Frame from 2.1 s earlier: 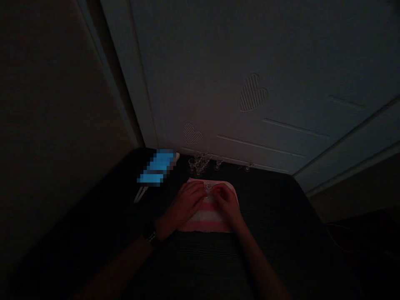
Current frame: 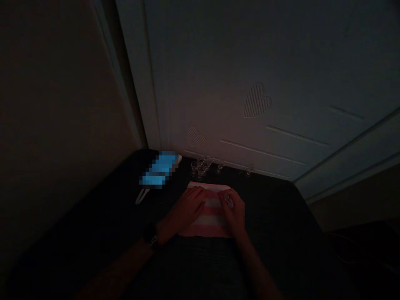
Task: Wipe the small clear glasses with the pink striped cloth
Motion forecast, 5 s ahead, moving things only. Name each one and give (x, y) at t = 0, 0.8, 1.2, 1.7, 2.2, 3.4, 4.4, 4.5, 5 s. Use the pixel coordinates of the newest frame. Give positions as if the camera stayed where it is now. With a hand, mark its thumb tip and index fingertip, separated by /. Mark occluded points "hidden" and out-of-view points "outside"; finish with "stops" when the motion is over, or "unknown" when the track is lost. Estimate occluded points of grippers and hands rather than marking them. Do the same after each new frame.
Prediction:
small clear glass: (228, 201) (214, 203) (207, 204) (210, 200) (212, 196) (211, 199) stops
left hand: (203, 203)/(211, 196) (206, 207)/(211, 200) (203, 204)/(205, 199) (206, 203)/(210, 191) (202, 201)/(210, 197) (204, 204)/(208, 202) (191, 193)/(195, 185) (190, 192)/(194, 183) (195, 193)/(199, 190)
right hand: (222, 196)/(220, 198) (211, 205)/(208, 201) (212, 204)/(210, 198) (214, 204)/(211, 198) (212, 204)/(209, 197) (212, 202)/(212, 193) (214, 202)/(214, 201) stops

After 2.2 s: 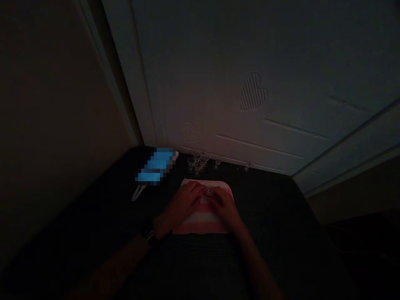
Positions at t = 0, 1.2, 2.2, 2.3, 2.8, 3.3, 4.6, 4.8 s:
left hand: (200, 198)/(207, 193) (202, 200)/(206, 198) (188, 189)/(193, 182) (187, 189)/(192, 180) (192, 189)/(196, 186) (198, 196)/(207, 192) (203, 199)/(211, 194) (202, 197)/(209, 194)
right hand: (210, 200)/(207, 193) (210, 199)/(210, 189) (212, 198)/(212, 197) (211, 199)/(211, 198) stops

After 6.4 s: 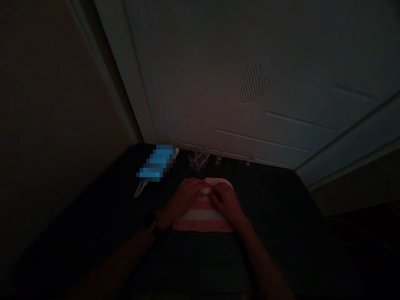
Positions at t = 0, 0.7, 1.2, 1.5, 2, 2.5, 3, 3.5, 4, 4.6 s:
left hand: (204, 193)/(210, 189) (198, 191)/(209, 187) (196, 189)/(207, 183) (202, 193)/(209, 190) (203, 195)/(208, 192) (202, 196)/(209, 192) (201, 195)/(209, 189) (207, 200)/(213, 191) (203, 194)/(208, 190) (205, 195)/(208, 191)

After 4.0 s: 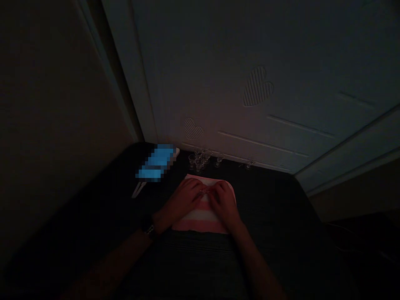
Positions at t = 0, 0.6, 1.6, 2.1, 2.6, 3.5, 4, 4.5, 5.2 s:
left hand: (203, 194)/(208, 191) (205, 196)/(208, 191) (200, 196)/(210, 190) (199, 191)/(207, 185) (196, 190)/(205, 183) (188, 183)/(197, 177) (193, 185)/(203, 179) (198, 191)/(209, 184) (203, 195)/(215, 191)

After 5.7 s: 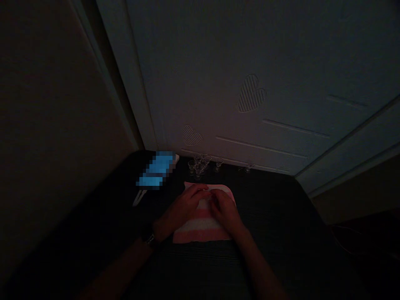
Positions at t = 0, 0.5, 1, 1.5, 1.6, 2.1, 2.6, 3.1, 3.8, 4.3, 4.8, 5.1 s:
left hand: (199, 200)/(210, 194) (202, 199)/(209, 197) (204, 205)/(211, 202) (205, 204)/(211, 193) (206, 205)/(212, 198) (202, 199)/(208, 196) (201, 201)/(205, 197) (202, 202)/(210, 197) (203, 201)/(204, 203) (201, 198)/(205, 198) (201, 196)/(206, 193) (202, 197)/(204, 193)
right hand: (212, 201)/(208, 195) (214, 200)/(208, 195) (216, 199)/(213, 192) (212, 203)/(210, 190) (210, 205)/(208, 191) (212, 201)/(208, 194) (226, 193)/(225, 185) (218, 195)/(216, 193) (218, 195)/(214, 198) (227, 189)/(220, 188) (224, 195)/(221, 186) (214, 198)/(213, 188)

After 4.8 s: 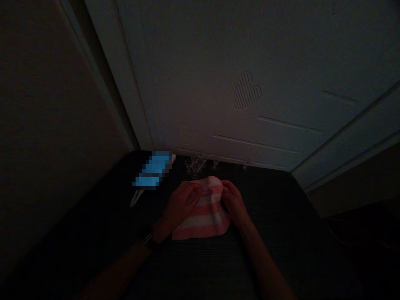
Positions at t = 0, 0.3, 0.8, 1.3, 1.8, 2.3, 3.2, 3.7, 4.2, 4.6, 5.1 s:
pink and white striped cloth: (202, 211) (200, 209) (201, 211) (201, 213) (201, 211) (212, 207) stops
small clear glass: (206, 192) (205, 192) (206, 191) (206, 191) (207, 189) (203, 193) (215, 192) (223, 186) (221, 187) stops
left hand: (199, 195)/(203, 191) (200, 196)/(202, 192) (200, 197)/(202, 195) (202, 197)/(203, 195) (203, 197)/(203, 189) (202, 198)/(203, 193) (197, 201)/(204, 186) (199, 201)/(205, 190) (196, 197)/(200, 182) (195, 195)/(200, 181) (196, 198)/(203, 194)
right hand: (222, 193)/(219, 184) (212, 196)/(211, 186) (212, 195)/(212, 197) (211, 194)/(212, 198) (218, 189)/(216, 192) (236, 189)/(238, 178) (215, 199)/(211, 188) (223, 193)/(220, 186) (219, 192)/(217, 185) (219, 193)/(217, 184) (220, 194)/(218, 188)

